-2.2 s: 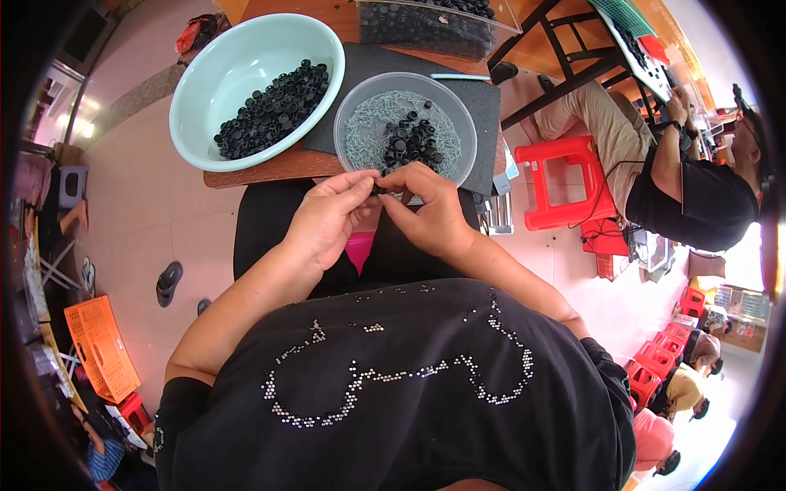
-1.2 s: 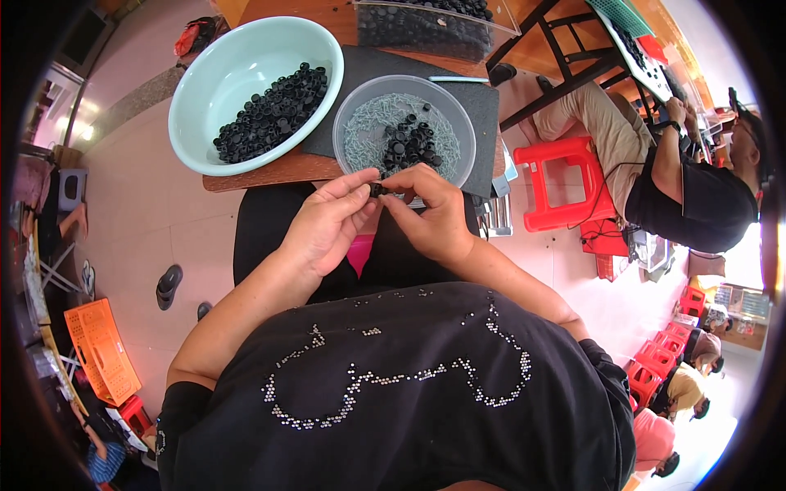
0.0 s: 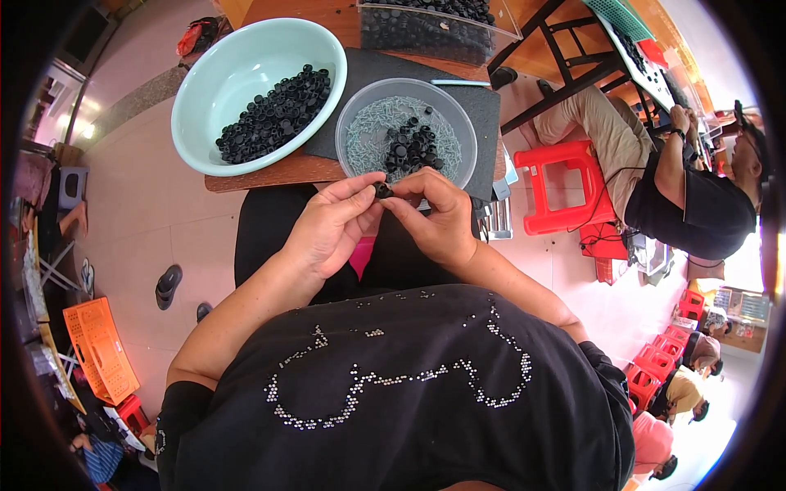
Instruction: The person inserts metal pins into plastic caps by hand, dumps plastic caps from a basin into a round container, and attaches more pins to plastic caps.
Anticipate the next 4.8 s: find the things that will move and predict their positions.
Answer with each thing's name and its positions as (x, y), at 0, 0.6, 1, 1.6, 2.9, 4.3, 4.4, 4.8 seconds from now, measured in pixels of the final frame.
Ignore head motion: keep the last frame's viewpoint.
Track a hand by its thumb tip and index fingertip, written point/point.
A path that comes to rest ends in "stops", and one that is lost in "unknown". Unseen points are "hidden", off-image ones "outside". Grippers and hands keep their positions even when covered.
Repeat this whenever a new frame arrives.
black plastic cap: (382, 190) (383, 188) (384, 187) (383, 186) (380, 196) (365, 198) (368, 195) hidden
left hand: (370, 186)/(384, 175) (372, 184)/(381, 173) (372, 185)/(382, 173) (372, 187)/(381, 173) (378, 202)/(386, 182) (366, 211)/(365, 190) (366, 211)/(365, 183) (346, 210)/(341, 181)
right hand: (394, 198)/(401, 190) (404, 194)/(401, 181) (400, 192)/(402, 182) (398, 193)/(399, 181) (389, 203)/(387, 187) (367, 208)/(371, 202) (372, 203)/(376, 195) (443, 17)/(444, 16)

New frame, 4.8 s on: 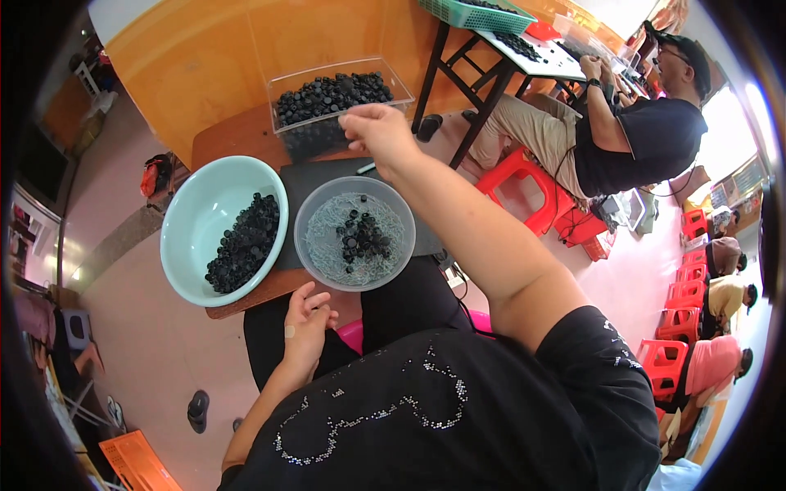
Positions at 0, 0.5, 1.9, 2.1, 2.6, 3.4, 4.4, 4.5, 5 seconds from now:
small black plastic cap: hidden hidden (336, 311) (333, 311) hidden hidden (341, 273) stops
left hand: (329, 305)/(317, 282) (277, 257)/(278, 245) (331, 303)/(333, 298) (330, 303)/(334, 297) (334, 281)/(341, 274) (345, 262)/(352, 256) (339, 271)/(347, 265) (339, 272)/(346, 265) (333, 270)/(343, 265)
right hand: (343, 121)/(346, 117) (366, 238)/(365, 234) (376, 196)/(373, 192) (376, 202)/(372, 194) (362, 211)/(361, 201) (357, 266)/(350, 257) (382, 206)/(378, 202) stops

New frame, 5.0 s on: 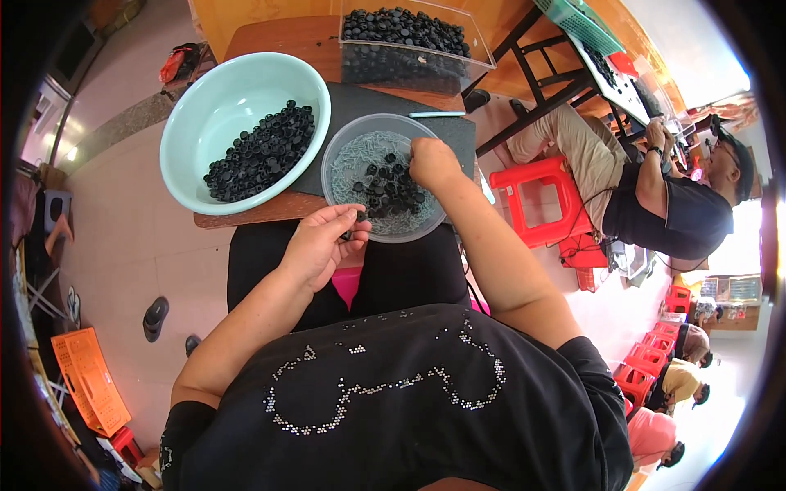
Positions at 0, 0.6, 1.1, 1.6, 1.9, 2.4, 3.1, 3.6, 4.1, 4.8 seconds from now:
black plastic cap: (346, 236) (348, 228) (355, 234) (355, 237) (356, 236) (357, 234) (357, 213) (360, 213) stops
right hand: (423, 160)/(420, 152) (399, 175)/(396, 178) (379, 202)/(378, 201) (379, 209)/(382, 211) (379, 212)/(374, 207) (379, 216)/(369, 200) (376, 220)/(372, 208) (378, 218)/(376, 205) (380, 220)/(380, 207) (380, 223)/(383, 212)

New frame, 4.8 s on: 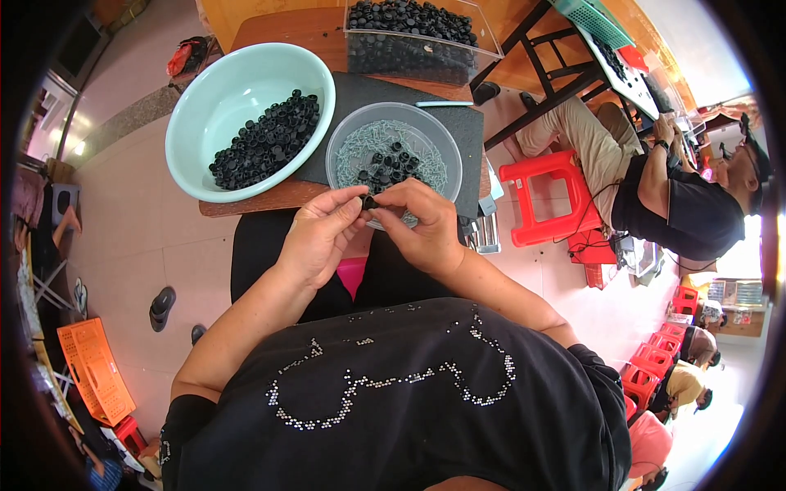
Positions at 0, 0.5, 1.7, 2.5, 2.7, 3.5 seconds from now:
left hand: (356, 197)/(366, 187) (357, 196)/(371, 187) (365, 212)/(372, 191) (362, 226)/(366, 193) (359, 229)/(367, 195) (332, 234)/(338, 208)
right hand: (382, 210)/(385, 199) (381, 210)/(386, 200) (379, 204)/(377, 197) (364, 218)/(374, 210) (366, 220)/(375, 210) (436, 79)/(438, 72)

